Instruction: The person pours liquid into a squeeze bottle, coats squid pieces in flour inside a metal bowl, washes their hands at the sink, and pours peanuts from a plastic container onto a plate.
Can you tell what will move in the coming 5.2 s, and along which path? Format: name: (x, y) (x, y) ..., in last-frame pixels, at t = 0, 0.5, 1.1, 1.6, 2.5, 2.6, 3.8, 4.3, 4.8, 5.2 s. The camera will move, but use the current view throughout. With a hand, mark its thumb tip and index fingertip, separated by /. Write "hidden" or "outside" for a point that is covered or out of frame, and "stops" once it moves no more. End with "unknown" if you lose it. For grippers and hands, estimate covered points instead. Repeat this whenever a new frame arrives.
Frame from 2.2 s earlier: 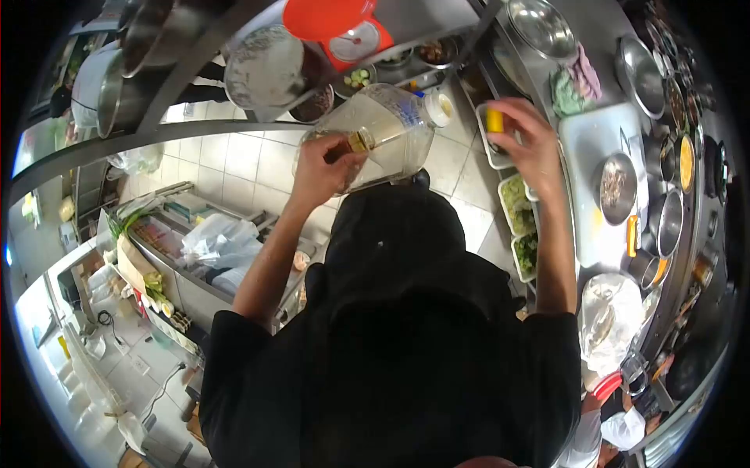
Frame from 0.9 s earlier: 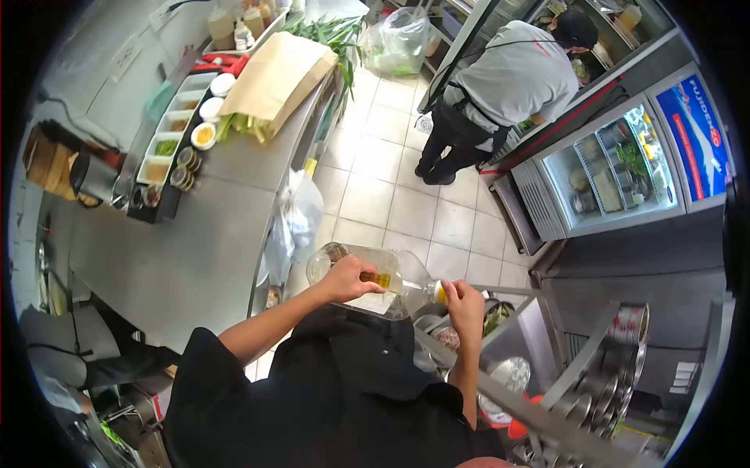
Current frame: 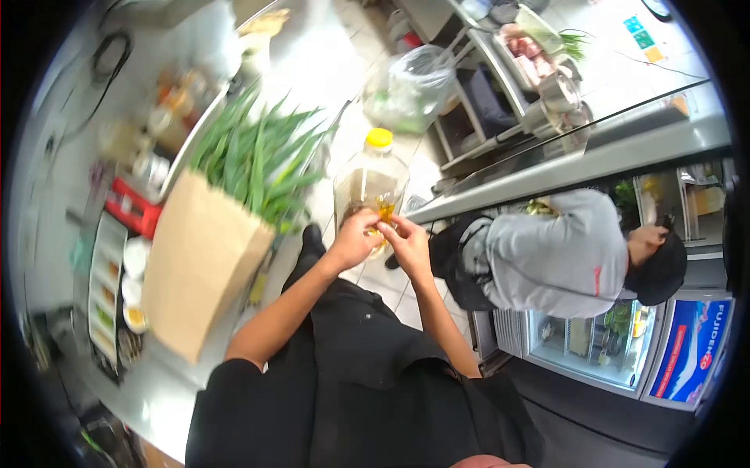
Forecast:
large clear plastic oil bottle: (370, 193) (411, 137) (454, 122) hidden hidden hidden hidden hidden hidden hidden
yellow bottle cap: (379, 138) (437, 119) hidden hidden hidden hidden hidden hidden hidden hidden
left hand: (382, 231)/(384, 219) (387, 85)/(392, 83) (410, 50)/(408, 54) (419, 37)/(413, 38) (327, 344)/(315, 348) (307, 385)/(296, 387) outside outside outside outside
right hand: (380, 223)/(384, 215) (414, 133)/(415, 143) (461, 124)/(458, 125) (401, 138)/(402, 143) (248, 246)/(253, 245) (249, 285)/(254, 283) outside outside outside outside

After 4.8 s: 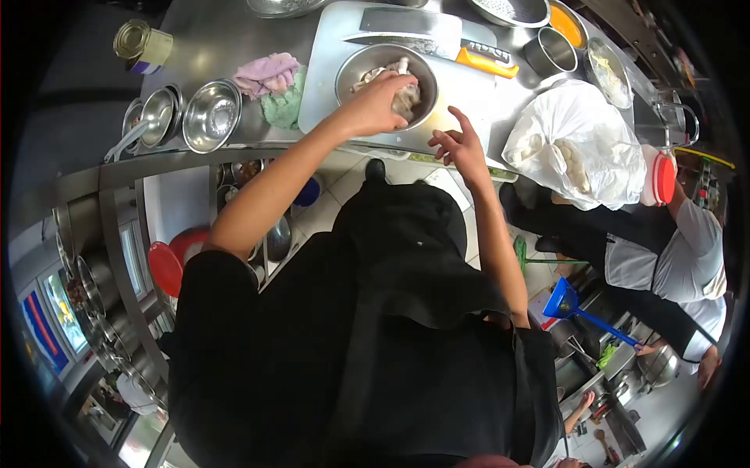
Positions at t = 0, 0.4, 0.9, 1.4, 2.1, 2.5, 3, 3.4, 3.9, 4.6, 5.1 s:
bunch of squid pieces: (393, 89) (391, 77) (397, 78) (404, 86) (402, 65) (399, 69) (395, 77) (408, 87) (402, 93) (393, 87) (411, 89)
left hand: (402, 116)/(414, 76) (391, 86)/(398, 67) (397, 73)/(401, 61) (405, 77)/(412, 61) (394, 78)/(402, 56) (392, 76)/(395, 56) (397, 66)/(405, 51) (394, 88)/(411, 75) (405, 89)/(417, 76) (399, 73)/(416, 62) (404, 83)/(426, 72)
right hand: (436, 130)/(450, 108) (433, 118)/(437, 97) (460, 112)/(455, 97) (480, 122)/(474, 108) unknown

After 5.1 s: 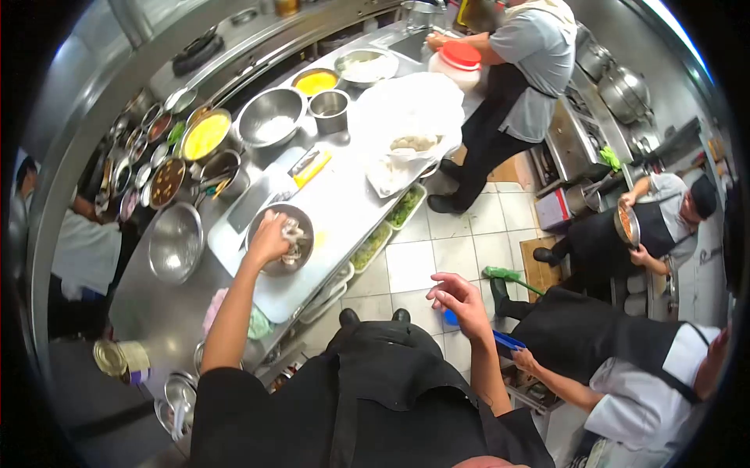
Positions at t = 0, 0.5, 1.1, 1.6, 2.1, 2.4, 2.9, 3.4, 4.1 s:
steel mixing bowl: (280, 239) (280, 239) (280, 239) (280, 239) (280, 239) (285, 235) (294, 313) outside outside
bunch of squid pieces: (292, 239) (289, 238) (285, 241) (285, 233) (283, 234) (288, 220) (285, 292) outside outside
left hand: (287, 240)/(289, 220) (288, 244)/(288, 223) (284, 247)/(282, 220) (285, 238)/(271, 219) (286, 239)/(265, 231) (295, 226)/(286, 228) (312, 296)/(293, 289) outside outside
right hand: (439, 291)/(433, 276) (419, 293)/(413, 280) (362, 257)/(355, 248) (335, 175)/(324, 174) (324, 174)/(313, 176) (305, 216)/(300, 221) (313, 287)/(307, 290) outside outside/(320, 462)

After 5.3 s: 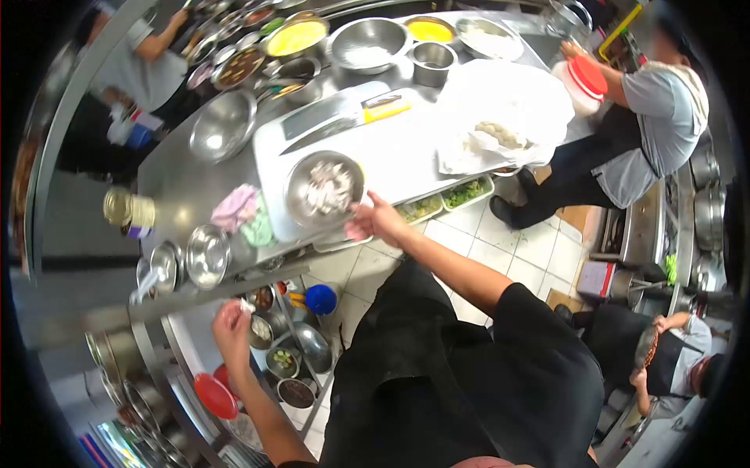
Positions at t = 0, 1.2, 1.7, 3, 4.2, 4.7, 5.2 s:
steel mixing bowl: (325, 190) (319, 186) (317, 204) hidden (278, 321) (269, 330) (276, 334)
bunch of squid pieces: (328, 188) (325, 189) (307, 206) (253, 430) (267, 401) stops
left hand: (247, 310)/(242, 303) (318, 192)/(314, 162) (329, 225)/(334, 208) (262, 434)/(250, 435) (259, 390)/(259, 387) (250, 403)/(249, 400) (256, 395)/(258, 390)
right hand: (357, 206)/(359, 194) (360, 186)/(356, 184) (340, 211)/(334, 205) (240, 421)/(233, 420) (304, 309)/(290, 297) (293, 319)/(277, 308) (295, 324)/(290, 310)

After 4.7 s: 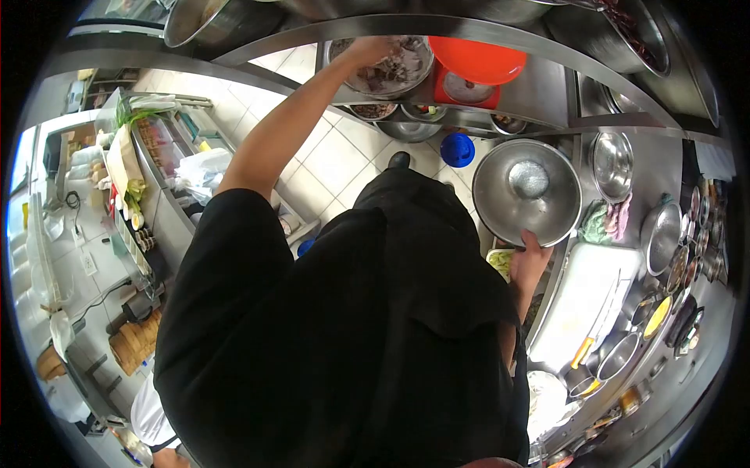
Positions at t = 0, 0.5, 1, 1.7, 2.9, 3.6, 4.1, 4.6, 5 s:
steel mixing bowl: (527, 193) (520, 198) (531, 196) (534, 206) (543, 204) (531, 201) (536, 204) (539, 194) (537, 194)
bunch of squid pieces: (389, 68) (394, 77) (401, 67) (380, 69) (403, 62) (392, 68) (390, 62) (367, 62) (379, 69)
left hand: (399, 48)/(399, 43) (411, 66)/(412, 66) (400, 41)/(401, 36) (378, 50)/(383, 48) (385, 49)/(393, 45) (386, 79)/(396, 80) (384, 58)/(381, 53) (354, 27)/(354, 25) (371, 40)/(371, 40)
right hand: (524, 230)/(540, 216) (520, 233)/(528, 223) (529, 233)/(538, 222) (531, 242)/(546, 229) (542, 239)/(550, 227) (527, 238)/(543, 223) (533, 239)/(543, 228) (539, 232)/(550, 220) (536, 230)/(546, 216)

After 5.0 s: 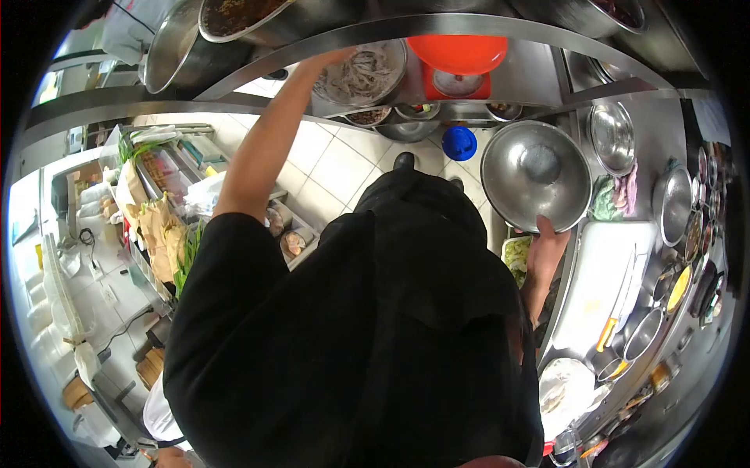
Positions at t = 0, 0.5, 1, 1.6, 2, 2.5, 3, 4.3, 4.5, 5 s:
steel mixing bowl: (537, 177) (529, 179) (528, 178) (533, 179) (537, 187) (541, 191) (540, 183) (434, 154) (489, 192) (593, 249)
bunch of squid pieces: (363, 74) (369, 74) (389, 71) (382, 75) (388, 73) (372, 72) (361, 55) (432, 107) (499, 201) (588, 248)
left hand: (351, 47)/(351, 47) (365, 56)/(361, 47) (388, 62)/(389, 55) (386, 72)/(386, 57) (384, 63)/(392, 44) (370, 58)/(368, 45) (341, 48)/(343, 41) (435, 116)/(439, 82) (483, 200)/(504, 182) (585, 220)/(600, 210)
right hand: (541, 213)/(549, 198) (535, 220)/(545, 206) (536, 216)/(545, 201) (540, 219)/(551, 203) (541, 226)/(554, 211) (545, 230)/(556, 216) (543, 221)/(552, 207) (448, 187)/(449, 173) (492, 224)/(493, 208) (585, 281)/(584, 265)

